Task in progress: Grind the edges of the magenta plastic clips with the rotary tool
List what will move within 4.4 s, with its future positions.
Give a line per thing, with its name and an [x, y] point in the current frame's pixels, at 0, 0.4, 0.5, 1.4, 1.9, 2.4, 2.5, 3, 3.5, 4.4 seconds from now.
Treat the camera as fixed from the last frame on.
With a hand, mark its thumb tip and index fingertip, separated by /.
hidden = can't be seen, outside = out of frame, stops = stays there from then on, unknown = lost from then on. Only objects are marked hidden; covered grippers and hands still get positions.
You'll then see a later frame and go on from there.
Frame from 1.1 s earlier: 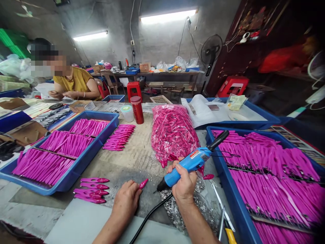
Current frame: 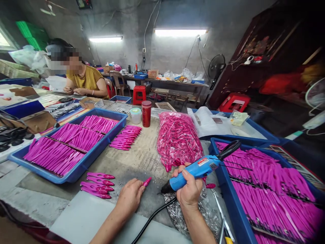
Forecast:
blue rotary tool: [194, 171] [192, 168] [190, 167] [170, 161] [168, 161] [161, 158] [161, 157] [179, 166] [200, 173] [202, 173]
magenta plastic clip: [146, 182] [146, 182] [147, 183] [147, 186] [147, 186] [148, 186] [148, 186] [148, 185] [153, 183] [154, 183]
left hand: [142, 185]/[144, 192] [142, 186]/[144, 192] [142, 187]/[143, 193] [143, 189]/[144, 194] [143, 189]/[144, 194] [144, 189]/[145, 195] [144, 189]/[145, 195] [143, 189]/[144, 194] [149, 185]/[149, 190] [149, 185]/[149, 191]
right hand: [185, 169]/[188, 165] [179, 167]/[183, 162] [177, 166]/[181, 161] [157, 164]/[163, 158] [155, 165]/[161, 158] [145, 164]/[152, 158] [145, 164]/[151, 158] [164, 168]/[171, 161] [187, 171]/[191, 166] [188, 171]/[192, 167]

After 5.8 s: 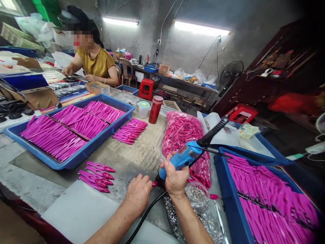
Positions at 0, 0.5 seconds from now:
blue rotary tool: [182, 158] [164, 146]
right hand: [166, 159]/[173, 155] [153, 153]/[158, 151]

